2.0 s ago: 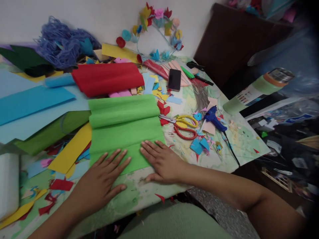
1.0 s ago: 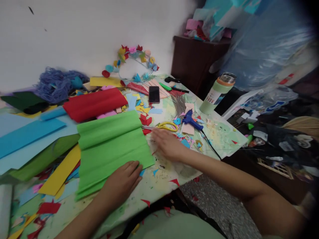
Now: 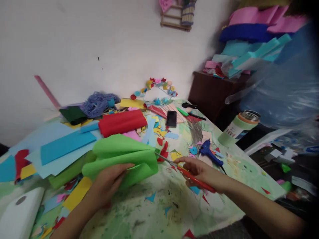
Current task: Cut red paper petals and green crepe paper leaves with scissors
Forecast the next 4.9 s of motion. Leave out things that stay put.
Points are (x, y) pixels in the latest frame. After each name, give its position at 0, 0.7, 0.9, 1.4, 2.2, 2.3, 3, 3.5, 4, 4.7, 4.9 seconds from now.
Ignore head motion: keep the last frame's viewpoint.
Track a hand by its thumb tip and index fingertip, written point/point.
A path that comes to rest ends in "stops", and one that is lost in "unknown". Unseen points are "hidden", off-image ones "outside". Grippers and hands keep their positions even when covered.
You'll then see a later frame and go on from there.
light green crepe paper sheet: (122, 159) (132, 156) (132, 164) (131, 164) (134, 161) stops
scissors with red and yellow handles: (183, 171) (195, 165) (185, 187) (183, 199) (185, 192) stops
left hand: (125, 171)/(133, 168) (125, 172)/(136, 164) (130, 190)/(147, 184) (127, 200)/(144, 191) (134, 187)/(150, 177) (133, 188)/(149, 178) (130, 188)/(147, 178) (129, 194)/(144, 185) (129, 193)/(142, 187) (130, 191)/(146, 182) (129, 191)/(145, 180)
right hand: (183, 182)/(176, 164) (195, 179)/(180, 161) (187, 208)/(175, 176) (186, 220)/(170, 186) (189, 211)/(170, 179) (188, 210)/(170, 179) (186, 213)/(168, 180) (188, 215)/(169, 179) (189, 212)/(170, 184) (190, 215)/(169, 184) (191, 213)/(170, 181)

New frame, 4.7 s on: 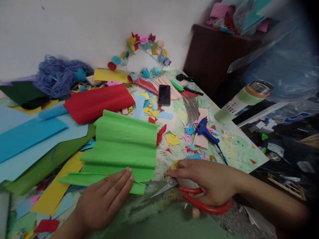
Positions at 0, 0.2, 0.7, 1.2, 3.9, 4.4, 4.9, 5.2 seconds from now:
left hand: (119, 189)/(138, 178) (117, 188)/(136, 176) (121, 182)/(136, 167) (125, 182)/(136, 171) (141, 181)/(132, 188) (141, 182)/(128, 190) (135, 182)/(137, 180) (129, 176)/(131, 177)
right hand: (190, 206)/(165, 174) (191, 204)/(167, 171) (195, 210)/(167, 173) (193, 205)/(166, 173) (188, 214)/(169, 195) (183, 207)/(168, 195) (182, 201)/(168, 192) (185, 203)/(171, 192)

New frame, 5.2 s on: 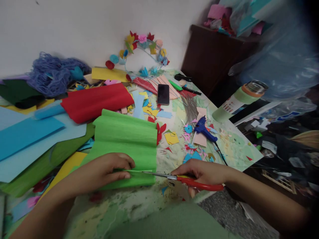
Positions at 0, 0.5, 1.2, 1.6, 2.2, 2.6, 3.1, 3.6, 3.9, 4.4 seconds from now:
scissors with red and yellow handles: (182, 179) (182, 180) (189, 182) (180, 183) (178, 183) (179, 182) (179, 182) (178, 184) (177, 184) (180, 182)
left hand: (131, 174)/(132, 176) (136, 178)/(128, 182) (136, 176)/(126, 182) (141, 181)/(132, 186) (140, 181)/(131, 186) (142, 182)/(134, 184) (141, 182)/(135, 183) (142, 185)/(135, 188) (143, 185)/(135, 188) (136, 181)/(134, 180)
right hand: (187, 198)/(172, 189) (188, 206)/(173, 191) (197, 208)/(179, 191) (185, 203)/(171, 195) (182, 208)/(177, 198) (181, 199)/(180, 198) (178, 195)/(172, 198) (185, 212)/(180, 200) (184, 213)/(181, 201) (182, 199)/(183, 197)

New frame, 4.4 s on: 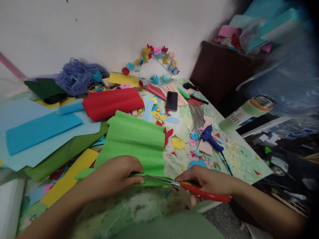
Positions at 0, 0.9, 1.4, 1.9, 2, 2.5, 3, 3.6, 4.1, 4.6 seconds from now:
light green crepe paper sheet: (133, 149) (136, 150) (138, 154) stops
scissors with red and yellow handles: (186, 186) (190, 185) (183, 185) (181, 183) (181, 183) (182, 184) (186, 183) (183, 181) (181, 178) (187, 175)
left hand: (144, 179)/(141, 179) (142, 174)/(135, 179) (143, 174)/(137, 179) (142, 173)/(137, 177) (142, 173)/(137, 176) (142, 177)/(138, 179) (136, 170)/(132, 173) (137, 170)/(132, 173) (136, 171)/(129, 173) (133, 171)/(129, 174)
right hand: (188, 202)/(189, 201) (194, 208)/(185, 188) (185, 202)/(182, 182) (181, 199)/(180, 183) (180, 198)/(180, 182) (182, 194)/(181, 181) (188, 197)/(185, 181) (186, 200)/(172, 154) (185, 204)/(168, 151) (189, 187)/(171, 147)

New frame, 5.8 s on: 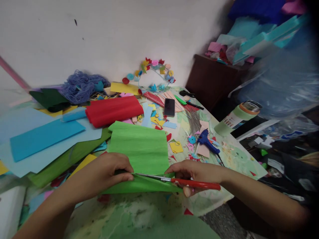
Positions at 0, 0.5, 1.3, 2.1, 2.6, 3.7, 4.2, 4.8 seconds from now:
left hand: (135, 176)/(131, 178) (135, 179)/(130, 181) (135, 178)/(132, 179) (130, 171)/(126, 174) (129, 172)/(126, 174) (136, 175)/(133, 175) (129, 166)/(123, 168) (130, 170)/(126, 171)
right hand: (182, 207)/(167, 186) (186, 213)/(160, 178) (176, 201)/(161, 184) (180, 202)/(162, 170) (179, 200)/(160, 168) (175, 199)/(157, 169) (182, 199)/(162, 164) (186, 205)/(161, 166)

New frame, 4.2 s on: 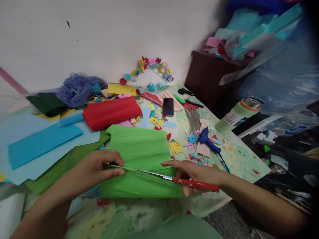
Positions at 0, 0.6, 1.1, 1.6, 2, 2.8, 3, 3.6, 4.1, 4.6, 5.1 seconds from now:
scissors with red and yellow handles: (178, 181) (178, 184) (170, 183) (170, 180) (165, 177) (155, 171) (153, 170) (154, 174) (150, 170) (151, 171) (157, 162)
left hand: (126, 170)/(120, 172) (127, 174)/(123, 175) (129, 175)/(126, 174) (127, 168)/(124, 168) (124, 166)/(121, 166) (118, 159)/(114, 160) (118, 159)/(114, 160) (123, 165)/(122, 164) (124, 164)/(121, 165) (122, 163)/(118, 168) (122, 164)/(120, 165)
right hand: (180, 204)/(160, 167) (184, 211)/(159, 169) (173, 208)/(152, 169) (176, 197)/(154, 166) (167, 194)/(148, 163) (152, 186)/(140, 157) (154, 186)/(137, 157) (155, 193)/(138, 160) (149, 189)/(135, 160) (151, 190)/(135, 162) unknown

